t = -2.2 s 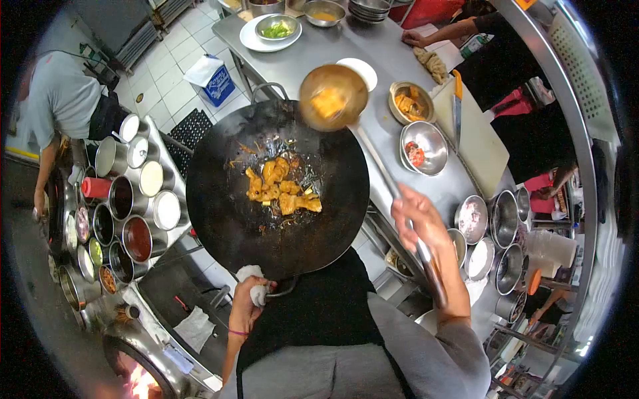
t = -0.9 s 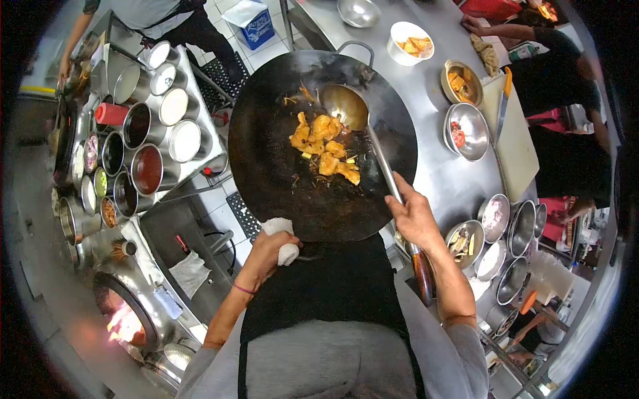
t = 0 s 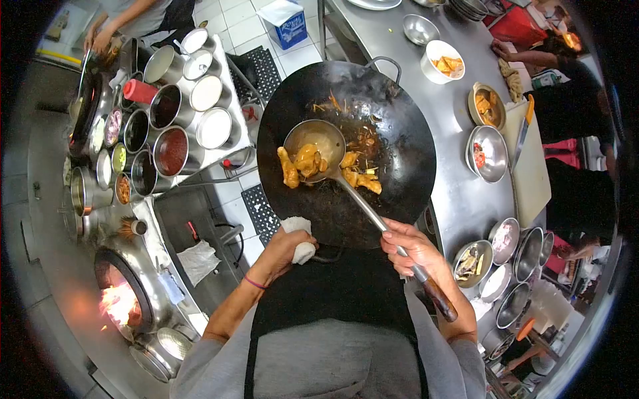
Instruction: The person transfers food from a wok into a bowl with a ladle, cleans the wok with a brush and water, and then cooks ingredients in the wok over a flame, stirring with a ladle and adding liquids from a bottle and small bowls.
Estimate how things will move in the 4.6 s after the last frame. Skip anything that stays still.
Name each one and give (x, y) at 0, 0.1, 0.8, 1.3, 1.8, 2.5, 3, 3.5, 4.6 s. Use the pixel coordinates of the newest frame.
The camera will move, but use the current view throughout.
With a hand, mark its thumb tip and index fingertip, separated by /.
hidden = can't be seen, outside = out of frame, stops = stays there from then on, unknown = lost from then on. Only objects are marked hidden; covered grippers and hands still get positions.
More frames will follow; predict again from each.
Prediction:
black wok: (346, 155) (347, 155) (348, 148) (346, 145) (345, 145) (342, 147) (339, 151) (347, 145) (338, 131)
steel ladle with wooden handle: (361, 204) (363, 206) (456, 157) (469, 113) (475, 114) (400, 184) (369, 211) (393, 190) (457, 145)
white cloth: (300, 237) (299, 236) (294, 235) (297, 235) (298, 232) (297, 234) (296, 235) (294, 232) (300, 223)
left hand: (311, 236)/(314, 236) (310, 237)/(313, 235) (303, 235)/(307, 232) (306, 235)/(310, 232) (306, 231)/(310, 229) (307, 234)/(310, 228) (306, 236)/(307, 235) (304, 232)/(307, 230) (308, 221)/(310, 219)
right hand: (386, 235)/(372, 217) (386, 241)/(372, 222) (466, 191)/(457, 176) (465, 121)/(473, 111) (470, 129)/(479, 112) (408, 221)/(414, 195) (388, 249)/(383, 225) (421, 232)/(405, 210) (463, 175)/(470, 156)

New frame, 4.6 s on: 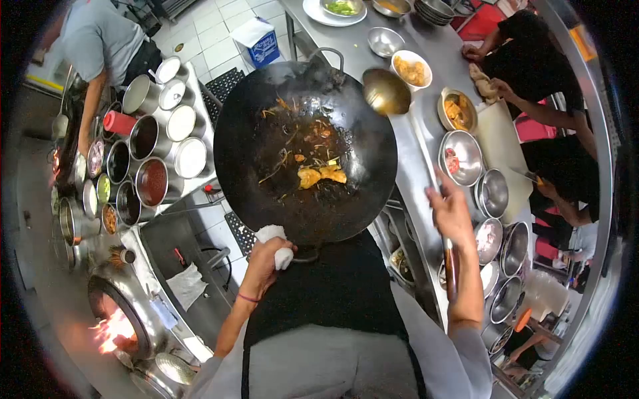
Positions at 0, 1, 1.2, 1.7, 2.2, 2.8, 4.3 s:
black wok: (306, 154) (308, 158) (327, 153) (332, 152) (314, 146) (297, 151) (314, 151)
steel ladle with wooden handle: (425, 155) (347, 209) (440, 190) (477, 164) (416, 167) (343, 215) (440, 123)
white cloth: (277, 244) (263, 249) (273, 242) (277, 239) (279, 238) (267, 235) (280, 243)
left hand: (284, 242)/(285, 240) (271, 246)/(276, 246) (280, 241)/(279, 241) (285, 238)/(285, 237) (289, 235)/(289, 231) (277, 231)/(276, 227) (289, 238)/(290, 238)
right hand: (433, 184)/(439, 163) (378, 247)/(361, 225) (447, 232)/(441, 207) (467, 178)/(481, 166) (417, 198)/(421, 178) (366, 244)/(355, 227) (435, 137)/(443, 126)

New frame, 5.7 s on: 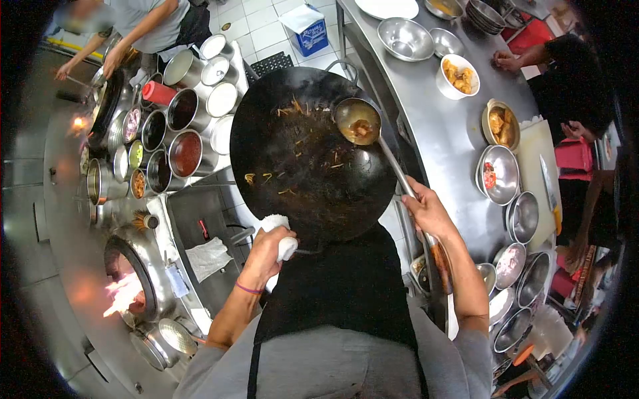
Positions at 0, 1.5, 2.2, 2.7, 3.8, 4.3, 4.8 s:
black wok: (313, 156) (318, 152) (306, 173) (196, 214) (127, 290) stops
steel ladle with wooden handle: (399, 175) (518, 186) (514, 189) (245, 244) (134, 260) (129, 272) (134, 345)
white cloth: (281, 234) (276, 242) (262, 276) (191, 304) (145, 289) (184, 326) (195, 312)
left hand: (289, 229)/(288, 230) (282, 239)/(281, 237) (257, 266)/(269, 270) (194, 300)/(200, 296) (143, 284)/(145, 283) (181, 318)/(186, 321) (199, 305)/(200, 315)
right hand: (403, 202)/(400, 181) (506, 204)/(519, 193) (511, 195)/(503, 202) (284, 286)/(279, 271) (138, 254)/(144, 259) (142, 267)/(144, 266) (140, 341)/(141, 340)

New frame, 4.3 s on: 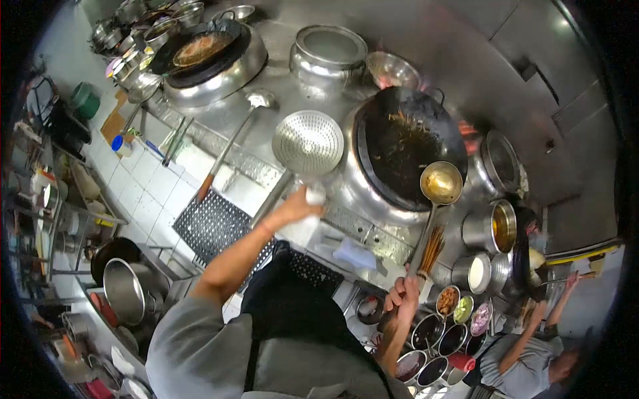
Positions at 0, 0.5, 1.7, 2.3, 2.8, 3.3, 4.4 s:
steel ladle with wooden handle: (426, 234) (363, 76) (438, 170) (438, 180) (357, 63) (370, 54) (403, 171)
white cloth: (315, 196) (315, 225) stops
left hand: (326, 209)/(317, 192) (317, 234)/(307, 216) (411, 219)/(408, 203) (393, 206)/(395, 197) (270, 224)/(265, 200) (269, 217)/(262, 191) (400, 176)/(406, 188)
right hand: (410, 277)/(408, 264) (358, 95)/(358, 99) (445, 193)/(448, 198) (422, 226)/(426, 218) (352, 82)/(354, 84) (389, 59)/(375, 61) (414, 272)/(425, 264)

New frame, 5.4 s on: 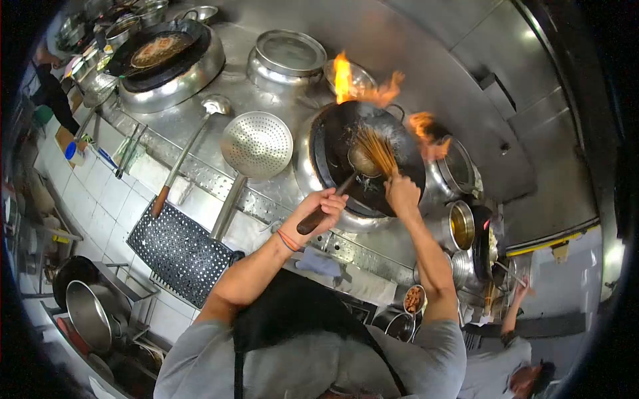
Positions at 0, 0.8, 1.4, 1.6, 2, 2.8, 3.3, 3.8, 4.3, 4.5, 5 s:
steel ladle with wooden handle: (346, 184) (347, 191) (353, 189) (355, 192) (342, 183) (388, 194) (407, 265) (417, 258) (410, 245) stops
bamboo wok brush: (380, 156) (371, 172) (394, 165) (395, 166) (373, 169) (423, 226) (448, 268) (375, 186) (374, 139) (353, 143) (367, 139)
left hand: (334, 190)/(345, 195) (346, 194)/(353, 201) (337, 197)/(348, 204) (333, 192)/(344, 201) (299, 197)/(301, 181) (331, 224)/(331, 208) (370, 283)/(378, 270) (377, 299)/(383, 287) (367, 249)/(372, 236) (366, 230)/(375, 212) (370, 211)/(360, 211)
right hand: (385, 185)/(393, 170) (393, 195)/(398, 178) (393, 195)/(401, 181) (394, 194)/(405, 180) (388, 202)/(397, 182) (409, 246)/(409, 242) (428, 287)/(431, 281) (393, 215)/(395, 197) (366, 162)/(375, 159) (359, 165)/(369, 161) (361, 163)/(371, 159)

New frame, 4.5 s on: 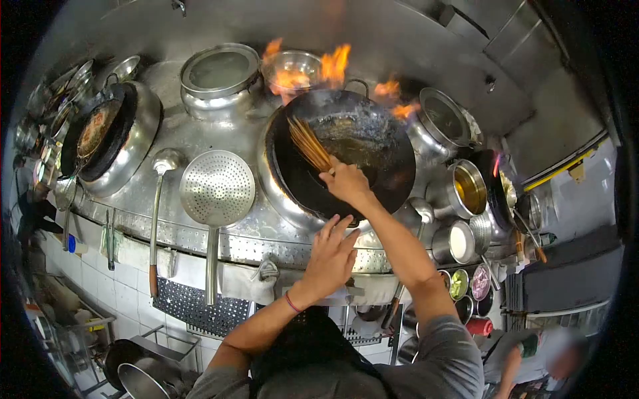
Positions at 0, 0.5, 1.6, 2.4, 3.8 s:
bamboo wok brush: (313, 148) (328, 137) (331, 150) (379, 137) (385, 141)
left hand: (354, 252)/(358, 230) (354, 226)/(343, 228) stops
right hand: (329, 169)/(340, 159) (331, 166)/(342, 155) (344, 177)/(353, 165) (382, 168)/(388, 155) (396, 167)/(401, 149)

